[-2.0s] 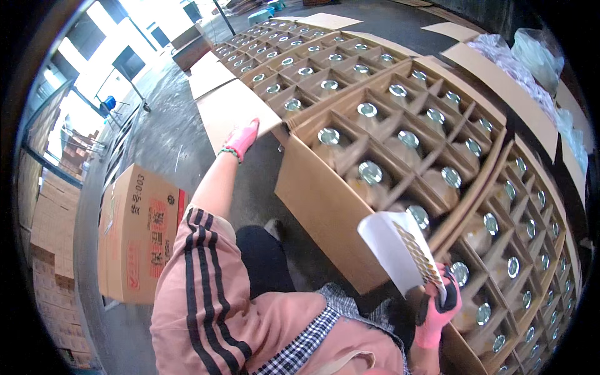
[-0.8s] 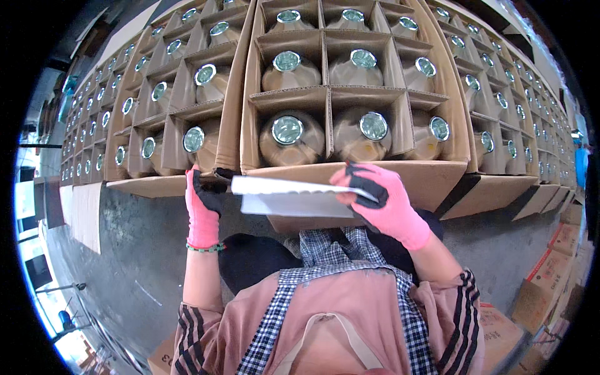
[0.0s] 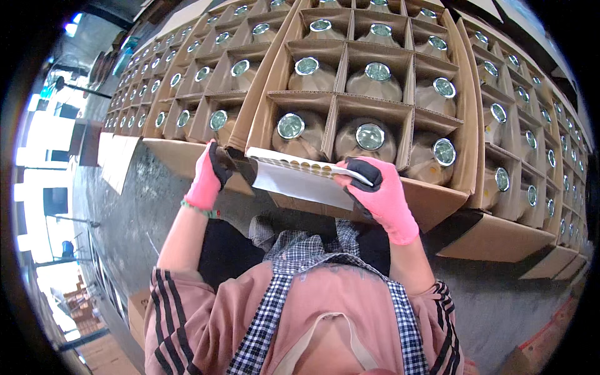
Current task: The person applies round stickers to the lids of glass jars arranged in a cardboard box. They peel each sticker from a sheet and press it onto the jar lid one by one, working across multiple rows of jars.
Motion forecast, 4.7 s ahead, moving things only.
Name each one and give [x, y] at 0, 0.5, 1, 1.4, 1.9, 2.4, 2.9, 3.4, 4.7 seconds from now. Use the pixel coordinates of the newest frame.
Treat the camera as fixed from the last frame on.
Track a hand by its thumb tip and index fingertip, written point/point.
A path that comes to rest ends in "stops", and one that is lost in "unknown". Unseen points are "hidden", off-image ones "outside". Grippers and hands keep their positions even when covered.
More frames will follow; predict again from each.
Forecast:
white sheet of round gold stickers: [305, 176] [280, 164] [255, 160] [257, 162] [253, 160] [248, 186] [245, 175] [253, 166] [259, 171]
left hand: [213, 141]/[218, 147] [266, 148]/[271, 141] [244, 154]/[248, 148] [242, 153]/[247, 152] [243, 157]/[246, 150] [237, 179]/[246, 171] [235, 168]/[244, 166] [243, 160]/[245, 154] [251, 160]/[254, 150]
right hand: [342, 181]/[347, 167] [310, 176]/[333, 152] [277, 172]/[281, 162] [286, 182]/[281, 161] [278, 178]/[272, 169] [298, 147]/[300, 144] [287, 126]/[287, 114] [280, 183]/[279, 166] [313, 85]/[316, 78]

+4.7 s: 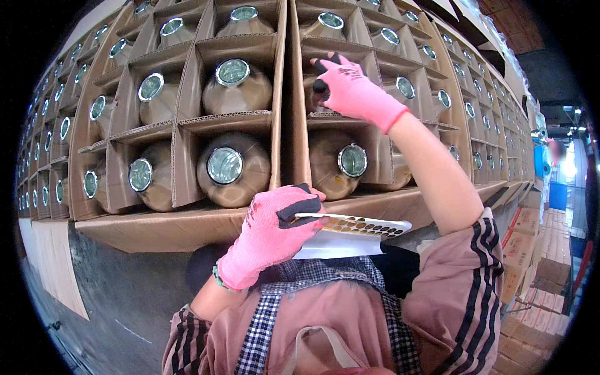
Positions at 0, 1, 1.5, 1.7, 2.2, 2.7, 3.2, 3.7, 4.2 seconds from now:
white sheet of round gold stickers: [347, 234] [333, 228] [336, 230] [336, 226] [350, 224] [349, 224] [343, 227] [392, 209] [429, 187]
left hand: [320, 223]/[316, 208] [314, 227]/[314, 218] [317, 224]/[318, 216] [313, 219]/[313, 212] [313, 216]/[315, 208] [312, 215]/[308, 208] [328, 213]/[323, 205] [356, 201]/[356, 193] [408, 178]/[405, 170]
right hand: [323, 97]/[324, 87] [370, 225]/[380, 213] [377, 231]/[371, 211] [390, 220]/[387, 203] [388, 101]/[388, 89] [390, 150]/[398, 124] [376, 221]/[372, 203] [460, 106]/[463, 102] [424, 107]/[418, 97]

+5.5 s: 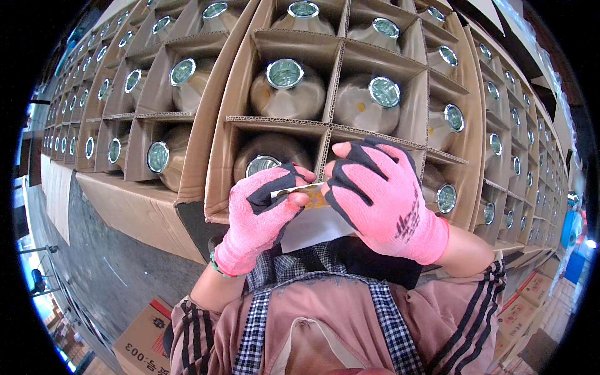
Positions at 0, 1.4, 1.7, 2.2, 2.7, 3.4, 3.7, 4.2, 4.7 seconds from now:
white sheet of round gold stickers: [311, 214] [346, 208] [345, 208] [346, 208] [324, 210] [317, 209] [345, 194] [346, 200] [321, 204]
left hand: [309, 198]/[305, 189] [307, 194]/[305, 184] [304, 192]/[303, 182] [305, 194]/[304, 187] [305, 200]/[304, 185] [292, 186]/[297, 175] [293, 177]/[302, 171] [296, 185]/[302, 175] [293, 180]/[298, 170]
right hand: [345, 206]/[336, 192] [426, 55]/[431, 48] [430, 54]/[423, 44] [439, 18]/[447, 15] [346, 193]/[351, 178] [333, 195]/[328, 172] [370, 28]/[377, 21] [376, 37]/[362, 23] [329, 187]/[339, 161]

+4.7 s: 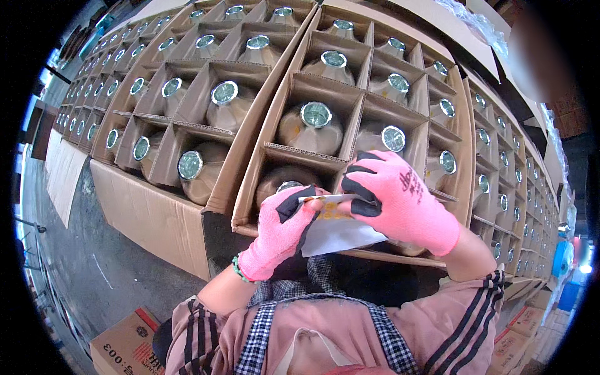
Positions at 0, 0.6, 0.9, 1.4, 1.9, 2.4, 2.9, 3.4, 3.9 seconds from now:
white sheet of round gold stickers: [339, 223] [336, 226] [339, 223] [356, 215] [357, 209] [358, 213] [353, 216] [354, 229] [344, 224]
left hand: [318, 203]/[320, 196] [311, 202]/[315, 195] [309, 194]/[316, 196] [313, 196]/[314, 194] [309, 193]/[313, 193] [312, 195]/[315, 196] [314, 195]/[316, 193] [310, 198]/[315, 193] [309, 200]/[314, 190]
right hand: [348, 209]/[358, 190] [339, 207]/[334, 193] [341, 201]/[332, 188] [320, 74]/[324, 67] [320, 66]/[315, 62] [323, 69]/[320, 65] [320, 68]/[318, 56] [329, 198]/[340, 183] [332, 200]/[329, 183]

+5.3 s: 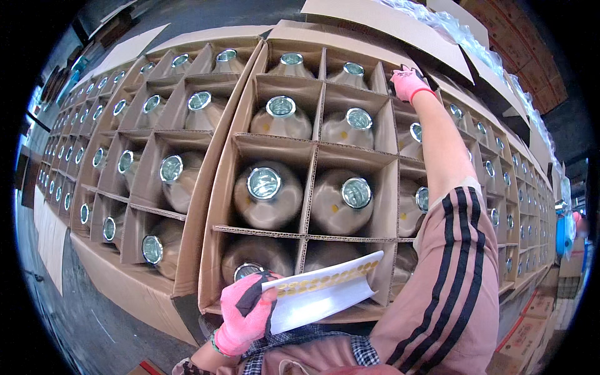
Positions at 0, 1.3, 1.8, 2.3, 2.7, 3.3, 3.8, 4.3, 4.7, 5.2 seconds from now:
white sheet of round gold stickers: [323, 291] [311, 279] [319, 303] [317, 317] [326, 318] [327, 319] [319, 325] [325, 325] [325, 325] [322, 320]
left hand: [271, 291]/[274, 283] [258, 283]/[262, 268] [265, 298]/[266, 284] [250, 306]/[265, 282] [275, 311]/[278, 294] [275, 310]/[277, 297] [260, 311]/[263, 300] [266, 312]/[269, 295] [256, 306]/[261, 290] [258, 303]/[263, 290]
right hand: [403, 93]/[397, 85] [379, 234]/[386, 181] [367, 282]/[375, 274] [361, 306]/[364, 292] [356, 317]/[362, 289] [355, 316]/[364, 298] [360, 308]/[366, 291] [371, 302]/[376, 287] [374, 303]/[379, 280] [379, 295]/[380, 288]

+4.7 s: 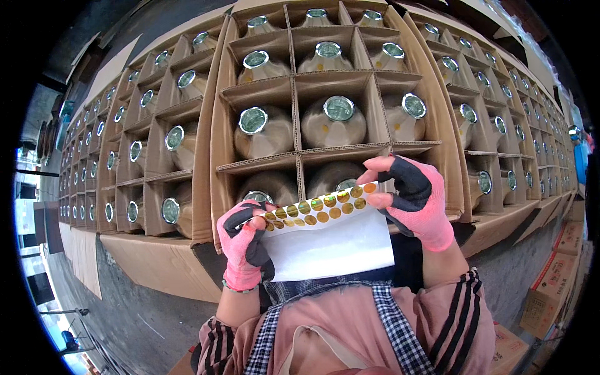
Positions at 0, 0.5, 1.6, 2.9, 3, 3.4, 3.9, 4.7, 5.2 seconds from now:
white sheet of round gold stickers: [324, 232] [322, 229] [321, 221] [321, 216] [318, 217] [323, 213] [316, 212] [326, 212] [311, 213]
left hand: [257, 225]/[263, 213] [260, 223]/[266, 214] [272, 215]/[275, 211] [281, 215]/[285, 214] [280, 216]/[283, 216] [281, 211]/[283, 208] [266, 206]/[271, 200] [280, 208]/[281, 201] [297, 216]/[294, 205]
right hand: [368, 198]/[366, 171] [376, 194]/[371, 181] [308, 21]/[316, 12] [319, 25]/[312, 19] [315, 24]/[305, 18] outside [354, 172]/[356, 155] [297, 30]/[298, 26] [261, 32]/[259, 26]

